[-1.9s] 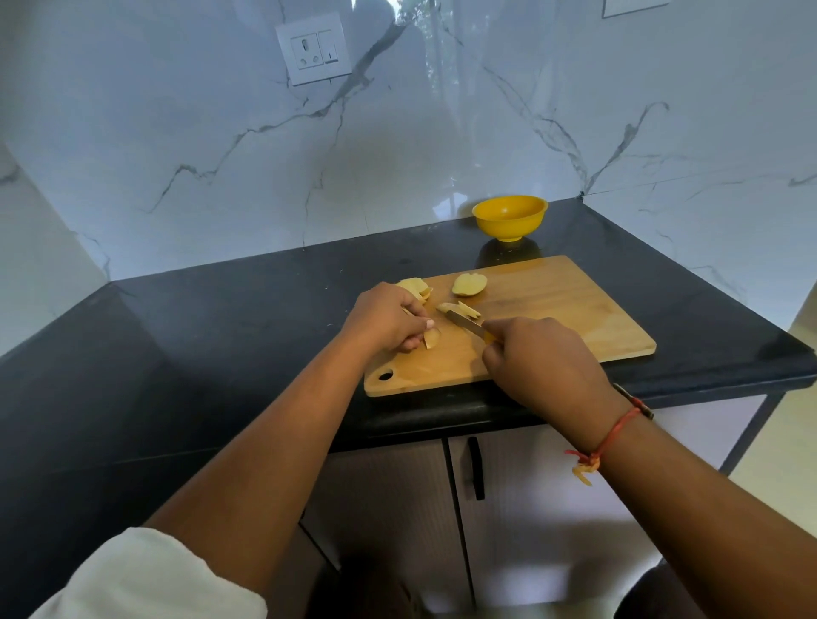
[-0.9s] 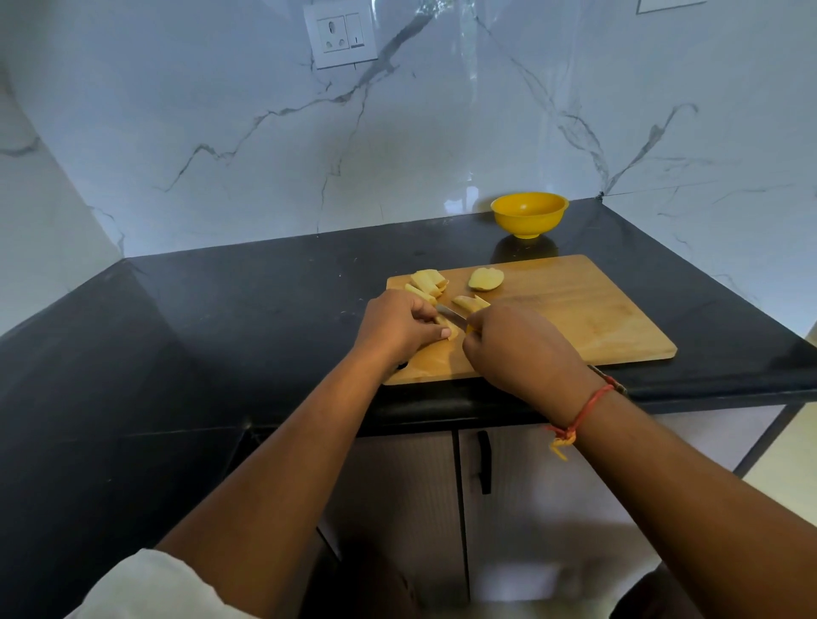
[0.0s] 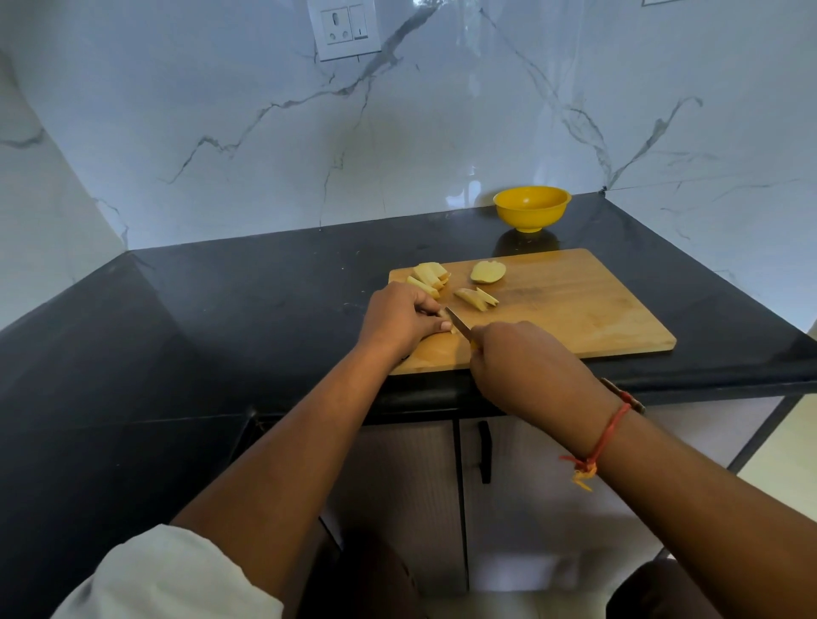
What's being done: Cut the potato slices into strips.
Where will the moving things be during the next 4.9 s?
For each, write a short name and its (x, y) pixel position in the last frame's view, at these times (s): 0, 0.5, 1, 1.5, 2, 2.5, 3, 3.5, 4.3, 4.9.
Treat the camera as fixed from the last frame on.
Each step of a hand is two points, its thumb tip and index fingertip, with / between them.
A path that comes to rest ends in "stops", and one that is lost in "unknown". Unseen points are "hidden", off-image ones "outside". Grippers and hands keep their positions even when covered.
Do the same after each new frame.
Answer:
small yellow-handled knife: (465, 331) (480, 345) (509, 321) (517, 256) (514, 266) (510, 268) (535, 256) (535, 255) (523, 266) (512, 288)
bunch of potato slices: (476, 297) (476, 297) (476, 297) (482, 296) (476, 301) (446, 287) hidden hidden hidden hidden
potato half: (488, 271) (488, 271) (488, 271) (488, 271) (488, 271) (488, 271) (491, 270) (486, 262) (490, 296) (488, 293)
left hand: (451, 322)/(440, 307) (451, 322)/(439, 306) (449, 320)/(441, 299) (502, 305)/(487, 277) (476, 299)/(483, 299) (450, 299)/(456, 294) (499, 281)/(491, 261) (484, 258)/(486, 237) (501, 301)/(491, 286) (503, 295)/(489, 302)
right hand: (476, 356)/(470, 342) (506, 371)/(487, 339) (529, 324)/(508, 299) (528, 267)/(515, 266) (523, 272)/(513, 267) (518, 273)/(509, 275) (543, 267)/(529, 275) (543, 267)/(528, 275) (534, 272)/(529, 260) (522, 291)/(518, 285)

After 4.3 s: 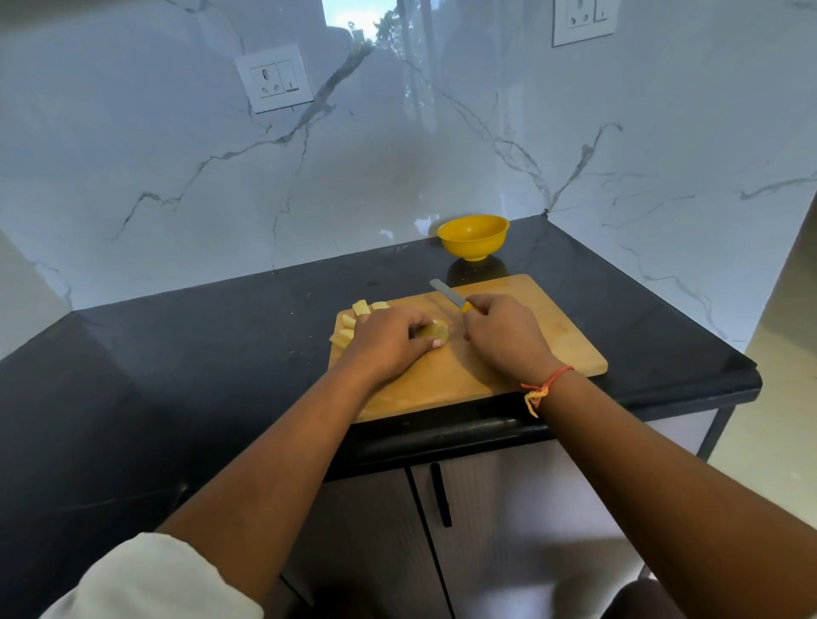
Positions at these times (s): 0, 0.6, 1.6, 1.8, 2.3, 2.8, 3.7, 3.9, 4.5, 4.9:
small yellow-handled knife: (458, 301) (449, 324) (446, 335) (453, 342) (464, 345) (436, 319) (450, 352) (453, 354) (430, 319) (425, 321)
left hand: (442, 337)/(434, 321) (445, 331)/(432, 339) (440, 332)/(431, 333) (439, 332)/(429, 323) (435, 336)/(429, 320) (427, 335)/(425, 322) (430, 334)/(425, 325) (431, 335)/(425, 325) (425, 334)/(423, 329) (422, 334)/(423, 331)
right hand: (468, 307)/(465, 294) (457, 328)/(456, 320) (461, 353)/(462, 348) (472, 374)/(470, 360) (484, 358)/(469, 347) (444, 325)/(451, 329) (465, 373)/(461, 371) (474, 383)/(463, 368) (439, 328)/(443, 327) (433, 330)/(440, 331)

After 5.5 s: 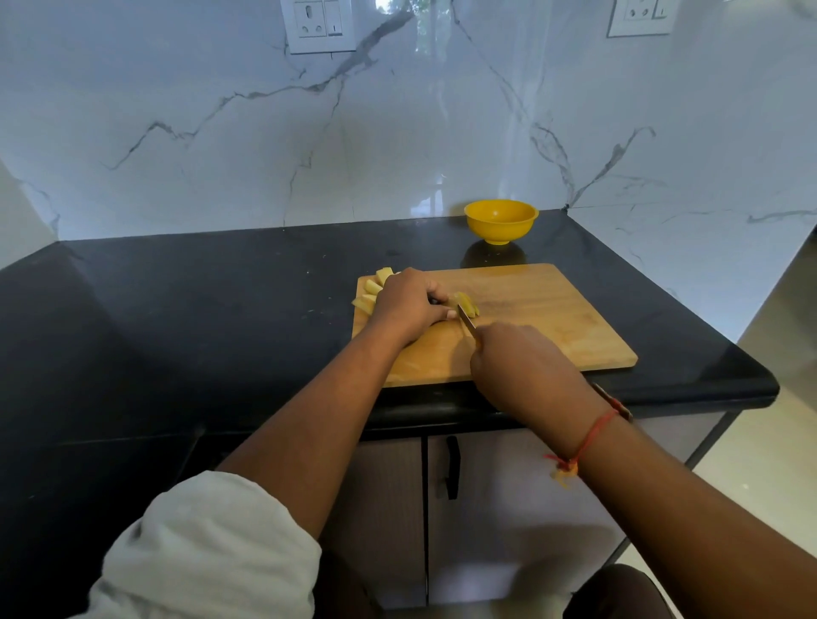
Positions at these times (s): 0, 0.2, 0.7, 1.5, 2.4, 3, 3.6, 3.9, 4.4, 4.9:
small yellow-handled knife: (470, 325) (481, 337) (468, 299) (457, 305) (488, 326) (487, 323) (475, 317) (471, 320) (463, 308) (453, 307)
potato half: (462, 305) (462, 305) (459, 308) (454, 303) (462, 305) (459, 304) (432, 320) (439, 324) (442, 319) (442, 318)
left hand: (455, 309)/(449, 298) (455, 310)/(449, 297) (454, 309)/(447, 298) (449, 308)/(448, 300) (450, 313)/(453, 295) (443, 308)/(444, 306) (437, 305)/(434, 306) (436, 324)/(442, 308) (447, 318)/(443, 306) (446, 317)/(443, 306)
right hand: (483, 355)/(479, 348) (507, 370)/(488, 346) (483, 311)/(478, 305) (474, 324)/(473, 324) (523, 350)/(498, 323) (509, 339)/(493, 321) (484, 327)/(475, 301) (477, 326)/(467, 302) (473, 313)/(465, 304) (466, 321)/(465, 322)

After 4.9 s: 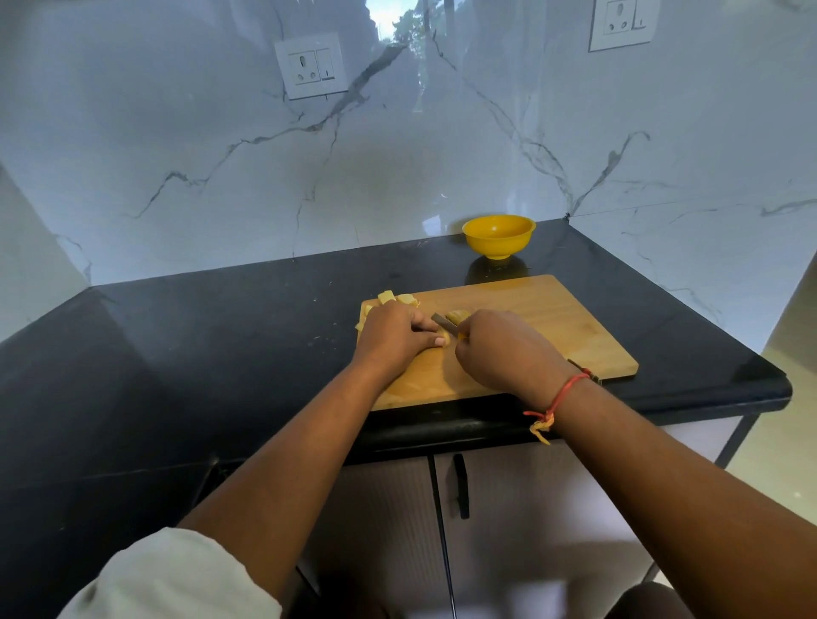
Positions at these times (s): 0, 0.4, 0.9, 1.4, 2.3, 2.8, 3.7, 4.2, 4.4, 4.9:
small yellow-handled knife: (449, 325) (460, 344) (484, 342) (506, 293) (479, 307) (467, 302) (470, 301) (501, 281) stops
potato half: (442, 337) (441, 339) (443, 335) (464, 320) (436, 331) (413, 338) (411, 330) stops
long flat potato slice: hidden hidden hidden hidden (408, 298) (408, 298) (416, 300) (474, 297) (478, 306) (472, 300)
left hand: (445, 336)/(441, 325) (442, 336)/(438, 324) (444, 336)/(440, 326) (480, 334)/(469, 298) (442, 331)/(453, 324) (424, 338)/(435, 327) (413, 302)/(412, 295) (474, 303)/(474, 291) (474, 309)/(475, 299) (471, 300)/(470, 300)
right hand: (463, 338)/(463, 339) (472, 360)/(473, 362) (509, 355)/(486, 328) (515, 300)/(509, 292) (481, 310)/(481, 304) (475, 307)/(473, 310) (477, 303)/(475, 312) (507, 292)/(501, 302) stops

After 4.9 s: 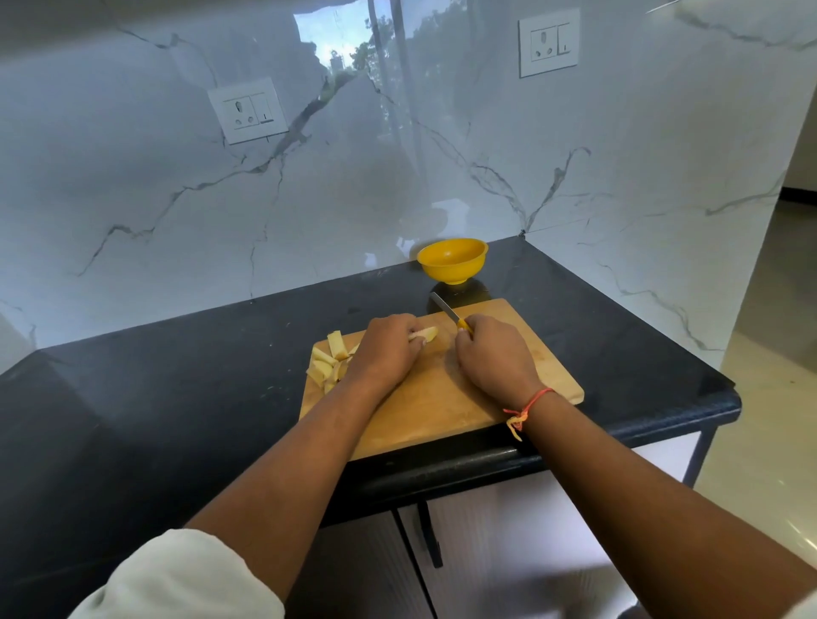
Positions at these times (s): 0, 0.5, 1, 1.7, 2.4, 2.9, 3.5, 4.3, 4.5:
small yellow-handled knife: (453, 315) (456, 319) (458, 334) (451, 337) (455, 346) (455, 333) (459, 344) (462, 349) (473, 338)
left hand: (424, 334)/(423, 334) (441, 339)/(436, 337) (438, 334)/(438, 330) (433, 334)/(434, 328) (434, 333)/(434, 331) (434, 338)/(430, 328) (428, 334)/(423, 334) (422, 332)/(418, 334) (433, 333)/(433, 340)
right hand: (462, 324)/(460, 334) (462, 325)/(458, 326) (466, 336)/(463, 328) (455, 340)/(459, 344) (475, 360)/(462, 349) (470, 341)/(456, 322) (479, 356)/(458, 331) (483, 369)/(459, 331) (498, 359)/(475, 323)

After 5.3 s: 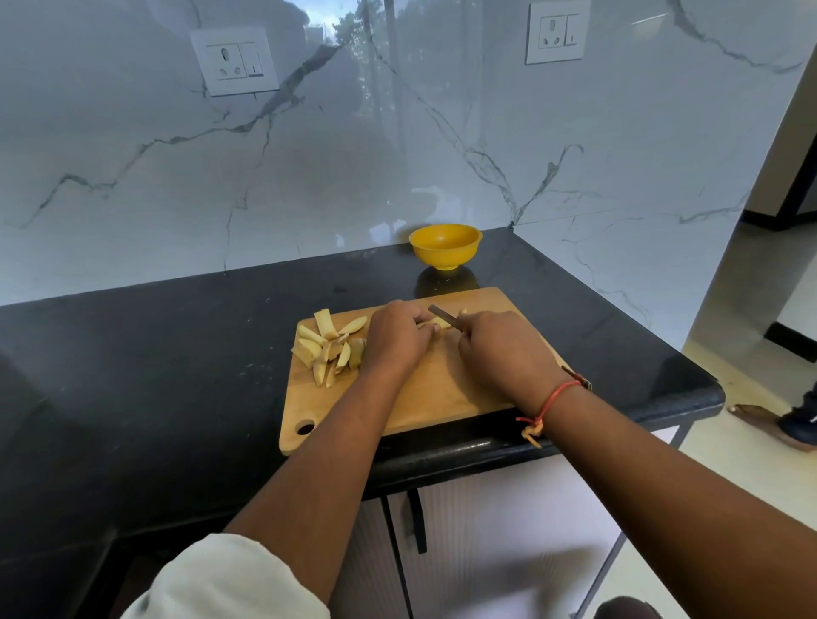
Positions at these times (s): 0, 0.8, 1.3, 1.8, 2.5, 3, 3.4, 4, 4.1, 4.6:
small yellow-handled knife: (449, 319) (465, 335) (469, 316) (446, 320) (468, 327) (444, 316) (445, 325) (460, 328) (464, 325) (438, 318)
right hand: (464, 322)/(453, 318) (494, 358)/(466, 320) (484, 321)/(467, 308) (457, 324)/(453, 322) (495, 335)/(467, 307) (458, 317)/(446, 307) (456, 329)/(449, 328) (487, 337)/(460, 310) (487, 330)/(463, 309) (447, 321)/(440, 315)

